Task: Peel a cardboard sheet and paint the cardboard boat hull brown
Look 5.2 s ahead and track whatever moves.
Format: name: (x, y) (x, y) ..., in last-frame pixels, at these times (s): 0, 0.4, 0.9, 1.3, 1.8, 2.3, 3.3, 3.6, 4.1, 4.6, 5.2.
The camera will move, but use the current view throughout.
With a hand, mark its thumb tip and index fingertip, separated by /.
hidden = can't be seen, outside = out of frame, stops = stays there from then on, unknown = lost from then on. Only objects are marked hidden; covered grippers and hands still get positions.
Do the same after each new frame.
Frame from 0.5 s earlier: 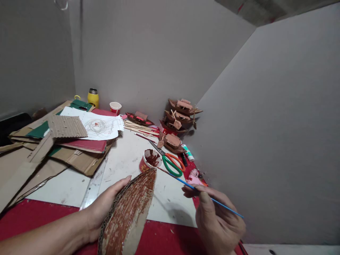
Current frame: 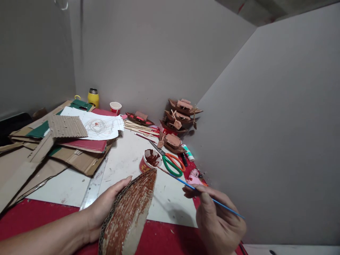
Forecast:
blue paintbrush: (198, 191) (182, 205) (177, 212) (184, 200) (190, 198) (187, 202) (161, 157) (173, 155) (188, 179) (181, 189) (172, 192)
left hand: (134, 179)/(145, 191) (134, 179)/(149, 202) (134, 179)/(148, 205) (132, 178)/(149, 209) (133, 177)/(148, 209) (133, 178)/(148, 203) (130, 175)/(144, 200) (129, 174)/(144, 199) (127, 173)/(143, 199) (128, 174)/(145, 203) (129, 175)/(146, 202)
right hand: (199, 194)/(198, 190) (184, 209)/(180, 203) (179, 214)/(173, 208) (186, 204)/(183, 198) (191, 202)/(187, 197) (186, 204)/(183, 199) (155, 158)/(153, 161) (174, 153)/(172, 154) (194, 179)/(190, 177) (184, 190)/(180, 187) (177, 193)/(173, 188)

